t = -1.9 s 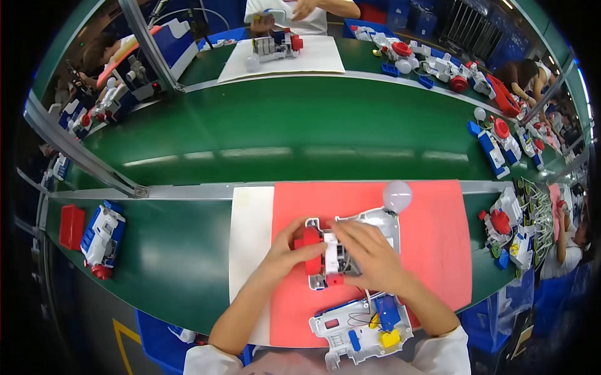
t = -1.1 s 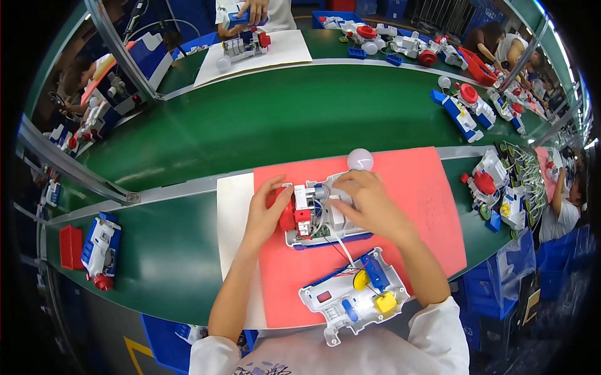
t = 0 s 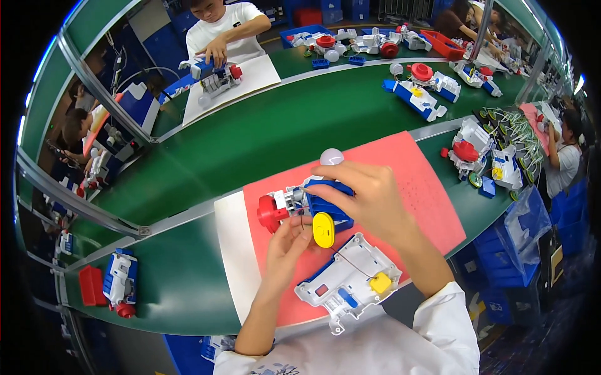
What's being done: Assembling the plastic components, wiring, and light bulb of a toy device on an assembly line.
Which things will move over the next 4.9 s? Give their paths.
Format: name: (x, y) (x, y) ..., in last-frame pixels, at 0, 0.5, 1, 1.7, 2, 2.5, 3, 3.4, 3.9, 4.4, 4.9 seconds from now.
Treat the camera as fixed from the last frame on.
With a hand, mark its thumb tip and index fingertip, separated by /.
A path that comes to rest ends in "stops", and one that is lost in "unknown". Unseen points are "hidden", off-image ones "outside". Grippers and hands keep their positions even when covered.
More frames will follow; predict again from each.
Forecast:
white and blue toy cover shell: (349, 281) (349, 281) (349, 281) (342, 286) (255, 295) (199, 220) (233, 210) (241, 221) stops
blue battery box: (331, 203) (404, 190) (361, 182) (361, 182) (361, 182) (361, 182) (357, 178) (373, 179) (287, 239) (291, 312) (359, 187)
yellow oval wired part: (323, 230) (346, 227) (350, 194) (330, 163) (317, 177) (308, 175) (308, 175) (308, 175) (324, 184) (333, 247) (351, 256)
left hand: (306, 228)/(312, 219) (335, 193)/(339, 179) (332, 159)/(331, 147) (303, 169)/(331, 184) (330, 208)/(326, 203) (201, 225)/(174, 187) (254, 227)/(232, 201) (281, 189)/(277, 172) (307, 166)/(321, 174) (304, 241)/(319, 255) (355, 206)/(345, 212)
right hand: (318, 191)/(321, 175) (402, 168)/(405, 159) (353, 195)/(351, 179) (367, 266)/(362, 251) (285, 290)/(276, 281) (220, 243)/(209, 245) (344, 205)/(336, 186) (364, 179)/(360, 162) (333, 195)/(313, 159) (323, 259)/(312, 232) (339, 261)/(341, 253)

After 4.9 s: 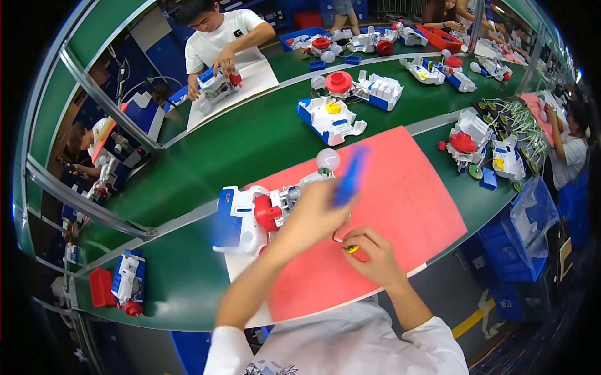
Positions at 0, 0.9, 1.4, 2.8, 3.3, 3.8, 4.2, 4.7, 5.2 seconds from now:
white and blue toy body with red nozzle and bulb: (293, 199) (293, 199) (293, 199) (325, 196) (340, 193) (356, 187) (363, 184) (372, 183) (380, 183)
blue battery box: (350, 176) (347, 234) stops
yellow oval wired part: (352, 249) (337, 215) (355, 207) (369, 199) (377, 185) (402, 183) (411, 177) (414, 173) (423, 176)
left hand: (352, 198)/(343, 205) (346, 212)/(353, 212) (299, 257)/(300, 246) (321, 221)/(326, 211) (338, 203)/(343, 179) (357, 206)/(381, 174) (383, 194)/(371, 169) (395, 192)/(386, 171) (401, 187)/(394, 170)
right hand: (340, 255)/(341, 247) (337, 233)/(331, 207) (345, 195)/(345, 204) (366, 209)/(364, 199) (378, 194)/(371, 179) (404, 191)/(398, 178) (410, 185)/(404, 175) (416, 181)/(408, 167) (423, 186)/(417, 171)

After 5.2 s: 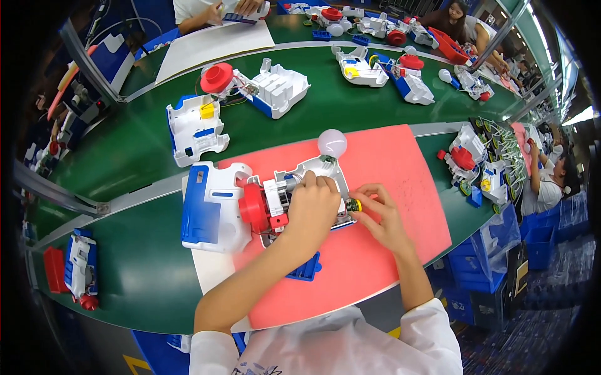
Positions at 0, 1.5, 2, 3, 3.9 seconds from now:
yellow oval wired part: (354, 204) (279, 215) stops
white and blue toy body with red nozzle and bulb: (277, 89) (277, 89) (202, 105) (99, 265) (99, 265)
white and blue toy cover shell: (197, 128) (197, 128) (140, 174) (105, 299) (93, 289)
blue battery box: hidden (164, 114) (146, 137) (114, 191) (66, 276)
left hand: (326, 209)/(319, 188) (158, 150)/(157, 152) (152, 184)/(148, 183) (107, 300)/(110, 292) (108, 312)/(109, 305)
right hand: (351, 216)/(348, 197) (258, 131)/(263, 94) (203, 136)/(198, 106) (105, 213)/(104, 204) (70, 227)/(67, 223)

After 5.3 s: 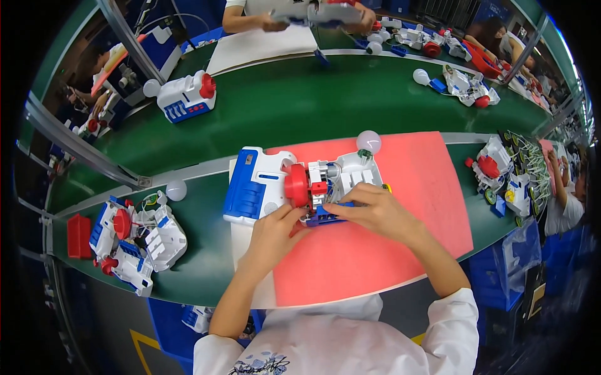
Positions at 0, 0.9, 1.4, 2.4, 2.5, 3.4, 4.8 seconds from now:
white and blue toy body with red nozzle and bulb: (338, 186) (341, 186) (324, 189) (340, 195) (340, 195) (341, 192) (343, 216)
white and blue toy cover shell: (256, 186) (256, 186) (247, 195) (426, 162) (420, 162) (335, 187) hidden
left hand: (308, 228)/(304, 214) (307, 229)/(306, 218) (233, 189)/(231, 191) (372, 202)/(371, 191) (369, 197)/(367, 189) (288, 153)/(287, 143) (329, 233)/(311, 174)
right hand: (352, 214)/(328, 204) (353, 221)/(333, 210) (339, 211)/(329, 192) (454, 204)/(423, 150) (444, 214)/(415, 150) (377, 216)/(326, 176) (341, 212)/(358, 173)

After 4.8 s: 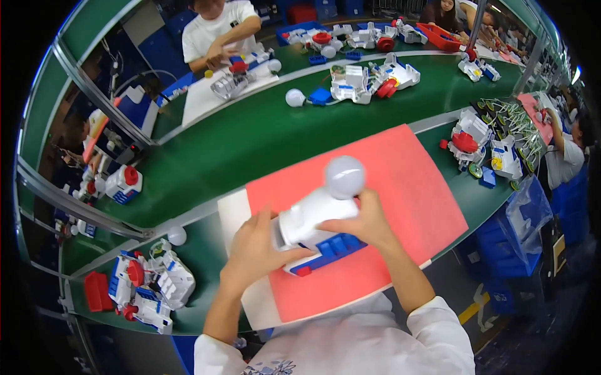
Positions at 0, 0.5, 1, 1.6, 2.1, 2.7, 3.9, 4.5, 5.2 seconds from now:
white and blue toy body with red nozzle and bulb: (319, 232) (278, 222) (206, 155) (170, 169) stops
yellow oval wired part: hidden (291, 218) (232, 138) (189, 164) stops
white and blue toy body shell: (350, 84) (350, 84) (350, 84) (350, 84) (320, 107) (348, 230) stops
white and blue toy cover shell: (399, 75) (399, 75) (399, 75) (372, 77) (387, 107) (418, 219) stops
red nozzle motor assembly: (385, 88) (385, 88) (385, 88) (385, 88) (359, 137) (351, 289) (351, 289) (351, 289) (351, 296)
white light bulb: (294, 97) (294, 97) (294, 97) (294, 97) (275, 109) (294, 194) (347, 176) (350, 165) (370, 177)
blue battery box: (320, 96) (320, 96) (320, 96) (320, 96) (298, 97) (335, 183) (335, 183) hidden hidden
yellow oval wired part: (337, 71) (337, 71) (337, 71) (337, 71) (324, 88) (397, 273) stops
left hand: (313, 251)/(282, 202) (235, 245)/(246, 203) (215, 152)/(191, 137) (337, 124)/(321, 109) (323, 168)/(320, 154) (316, 279)/(326, 254) (352, 190)/(346, 156) (328, 232)/(314, 206) (364, 313)/(340, 284)
right hand: (316, 230)/(327, 189) (276, 260)/(313, 190) (346, 174)/(364, 137) (381, 87)/(398, 79) (409, 132)/(426, 115) (441, 242)/(461, 224) (365, 187)/(357, 159) (355, 181)/(347, 160) (364, 188)/(358, 169)

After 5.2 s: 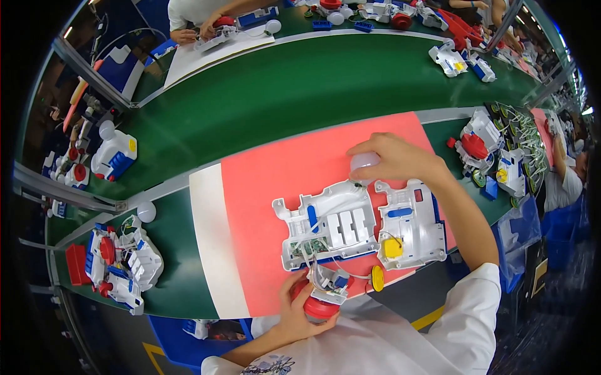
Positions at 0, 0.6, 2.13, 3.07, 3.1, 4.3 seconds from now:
white and blue toy body shell: (329, 225) (329, 225) (317, 239) (320, 235) (320, 235) (303, 190)
white and blue toy cover shell: (409, 225) (409, 225) (409, 225) (409, 225) (409, 225) (383, 186)
red nozzle motor assembly: (323, 295) (287, 267) (302, 207) (287, 227) (286, 226) (257, 197)
white light bulb: (364, 166) (363, 167) (351, 180) (351, 180) (351, 180) (322, 131)
left hand: (336, 313)/(313, 281) (288, 283)/(263, 246) (341, 247)/(313, 228) (346, 269)/(310, 250) (345, 271)/(309, 251) (272, 240)/(249, 168)
right hand: (356, 178)/(353, 154) (353, 177)/(352, 146) (311, 230)/(320, 174) (311, 247)/(297, 198) (311, 246)/(297, 197) (417, 206)/(427, 203)

